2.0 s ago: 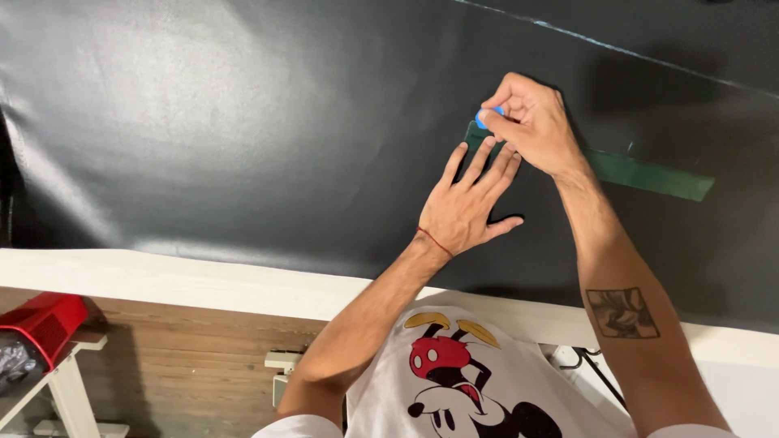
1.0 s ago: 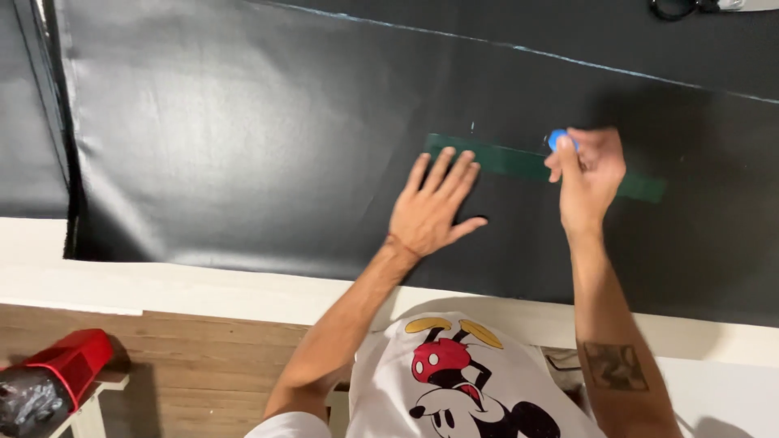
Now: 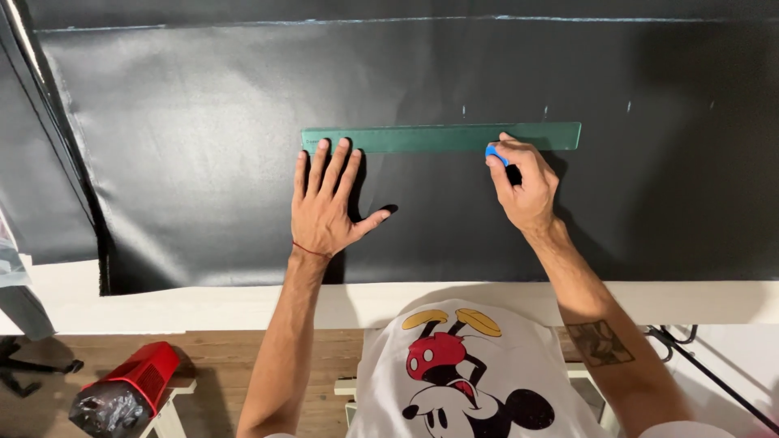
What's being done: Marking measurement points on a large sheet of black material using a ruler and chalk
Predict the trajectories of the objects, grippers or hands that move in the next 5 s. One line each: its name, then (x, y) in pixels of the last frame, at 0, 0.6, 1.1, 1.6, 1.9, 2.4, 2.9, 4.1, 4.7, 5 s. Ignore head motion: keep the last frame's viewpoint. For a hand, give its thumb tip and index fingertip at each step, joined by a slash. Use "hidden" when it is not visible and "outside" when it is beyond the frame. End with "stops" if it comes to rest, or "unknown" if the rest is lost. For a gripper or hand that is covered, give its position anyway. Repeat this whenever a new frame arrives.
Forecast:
green transparent ruler: (441, 139) (439, 132) (440, 131) (438, 130) (433, 131) (420, 130) (416, 131) (426, 136) (413, 140) (410, 139)
blue tailor's chalk: (495, 155) (492, 148) (493, 149) (492, 146) (482, 138) (389, 114) (390, 111) (334, 108) (309, 115) (303, 109)
left hand: (393, 209)/(361, 150) (395, 207)/(365, 148) (394, 202)/(365, 147) (393, 202)/(363, 146) (390, 202)/(361, 146) (383, 201)/(355, 145) (383, 200)/(355, 145) (381, 213)/(356, 146) stops
right hand: (489, 156)/(495, 151) (486, 150)/(492, 143) (485, 150)/(490, 142) (486, 148)/(493, 141) (477, 141)/(484, 127) (383, 113)/(391, 112) (384, 109)/(389, 110) (327, 107)/(337, 101) (304, 117)/(299, 108) (298, 105)/(301, 108)

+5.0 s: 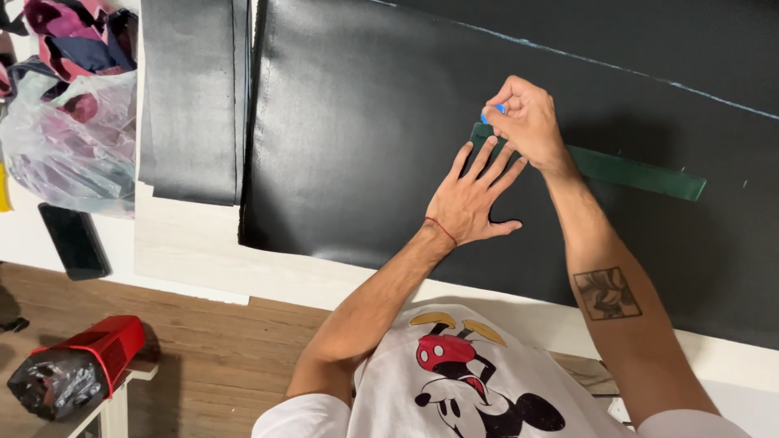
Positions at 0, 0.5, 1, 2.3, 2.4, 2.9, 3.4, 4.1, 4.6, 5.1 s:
green transparent ruler: (589, 164) (590, 164) (596, 167) (463, 139) (462, 138) (455, 134) (460, 136) stops
blue tailor's chalk: (493, 114) (491, 114) (528, 100) (504, 179) (504, 179) (497, 176) (498, 177) (502, 185) (506, 182) (501, 201)
left hand: (522, 225)/(524, 159) (522, 225)/(524, 159) (522, 226)/(525, 161) (424, 188)/(399, 134) (424, 186)/(400, 133) (422, 182)/(395, 128) (420, 186)/(394, 128) (417, 190)/(388, 135) (417, 192)/(393, 136) (415, 226)/(396, 195)
right hand: (487, 110)/(493, 113) (488, 113)/(495, 117) (527, 92)/(539, 98) (496, 178)/(505, 176) (495, 178)/(503, 176) (490, 175)/(497, 170) (488, 178)/(497, 174) (492, 187)/(501, 180) (496, 183)/(506, 179) (491, 198)/(500, 196)

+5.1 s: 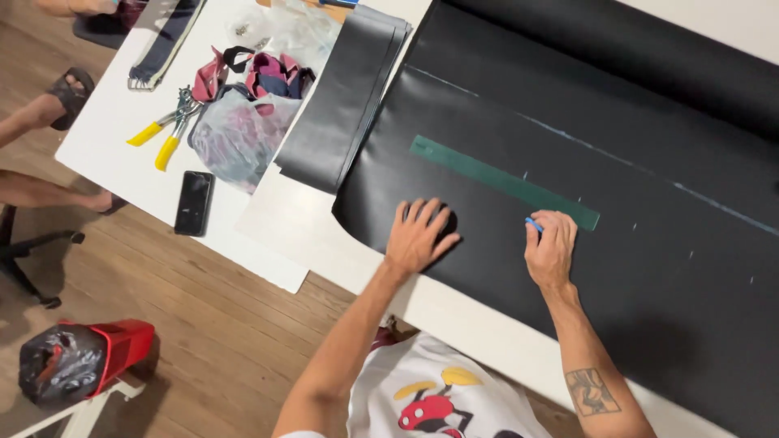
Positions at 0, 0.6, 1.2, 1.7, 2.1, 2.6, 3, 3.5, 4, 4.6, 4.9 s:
blue tailor's chalk: (534, 225) (515, 321) (581, 312) (579, 295) (573, 262) (566, 258) (563, 256) (564, 256) (565, 256) (557, 249) (541, 215)
left hand: (461, 237)/(451, 209) (464, 281)/(457, 254) (520, 234)/(520, 193) (505, 212)/(499, 172) (485, 202)/(478, 171) (483, 202)/(472, 171) (477, 199)/(467, 167) (478, 199)/(467, 169) (479, 200)/(470, 175) (483, 206)/(475, 176) (488, 205)/(483, 167)
right hand: (527, 221)/(534, 223) (512, 321)/(518, 318) (577, 310)/(582, 309) (580, 294)/(584, 292) (573, 259)/(575, 261) (566, 252)/(572, 253) (564, 248)/(570, 253) (564, 248)/(571, 252) (565, 248)/(572, 254) (553, 245)/(554, 245) (539, 213)/(540, 209)

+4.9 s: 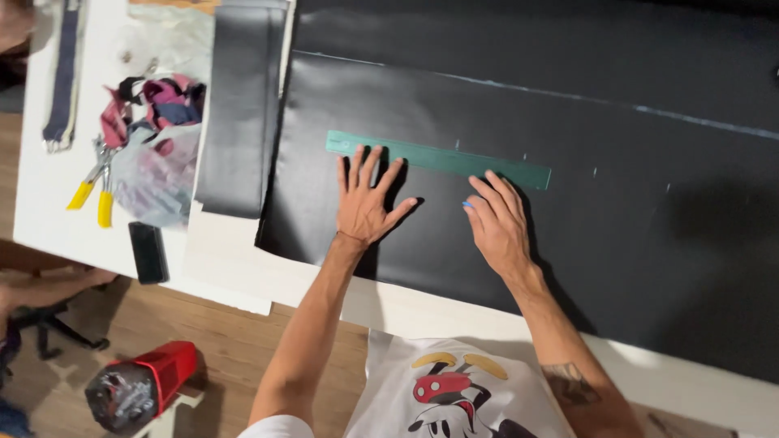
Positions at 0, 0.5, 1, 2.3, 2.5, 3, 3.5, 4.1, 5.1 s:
green transparent ruler: (437, 159) (438, 155) (437, 154) (432, 154) (430, 153) (429, 152) (430, 152) (429, 151) (422, 148)
blue tailor's chalk: (469, 204) (463, 193) (464, 193) (405, 134) (406, 134) (407, 131) (406, 133) (361, 104) (336, 117)
left hand: (417, 201)/(403, 160) (398, 195)/(388, 155) (398, 191)/(388, 154) (392, 217)/(389, 157) (390, 217)/(388, 156) (396, 218)/(389, 155) stops
right hand: (466, 204)/(468, 197) (459, 192)/(465, 188) (461, 191)/(466, 188) (404, 135)/(404, 128) (404, 135)/(403, 128) (404, 131)/(407, 130) (401, 133)/(406, 133) (357, 104)/(364, 100) (332, 116)/(335, 118)

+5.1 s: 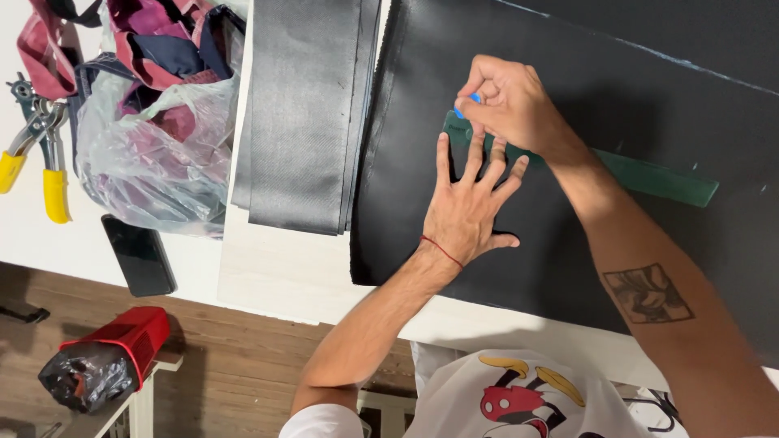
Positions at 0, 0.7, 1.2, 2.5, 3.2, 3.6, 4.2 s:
green transparent ruler: (581, 159) (587, 162) (589, 176) (777, 355) outside outside outside
blue tailor's chalk: (467, 105) (471, 102) (614, 150) outside outside outside outside
left hand: (518, 245)/(527, 158) (519, 246)/(530, 159) (520, 246)/(524, 173) (696, 399)/(705, 352) outside outside outside
right hand: (460, 102)/(467, 108) (465, 98)/(468, 104) (626, 148)/(626, 143) outside outside outside outside

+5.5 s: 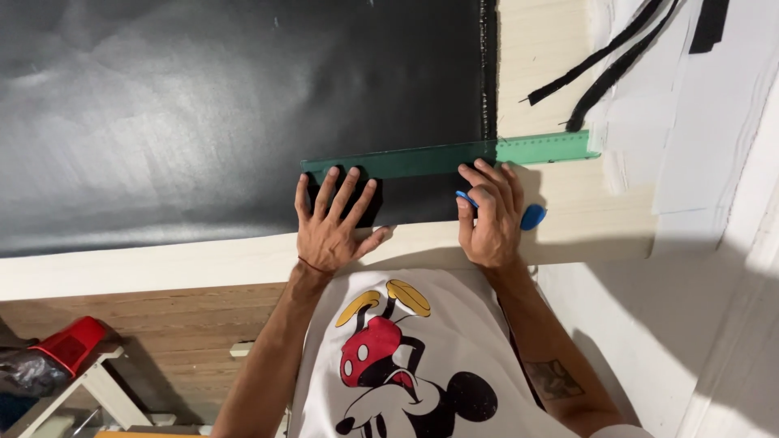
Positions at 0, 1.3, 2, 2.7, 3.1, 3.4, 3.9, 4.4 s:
green transparent ruler: (448, 158) (458, 159) (458, 156) (439, 159) (434, 159) (434, 161) (435, 161) (420, 165)
blue tailor's chalk: (466, 198) (479, 195) (422, 136) (405, 144) (412, 141) (415, 135) (338, 140) (326, 148)
right hand: (457, 200)/(465, 196) (472, 196)/(476, 193) (417, 136)/(419, 123) (397, 142)/(397, 135) (404, 141)/(402, 133) (407, 130)/(405, 123) (329, 139)/(332, 128) (318, 147)/(318, 142)

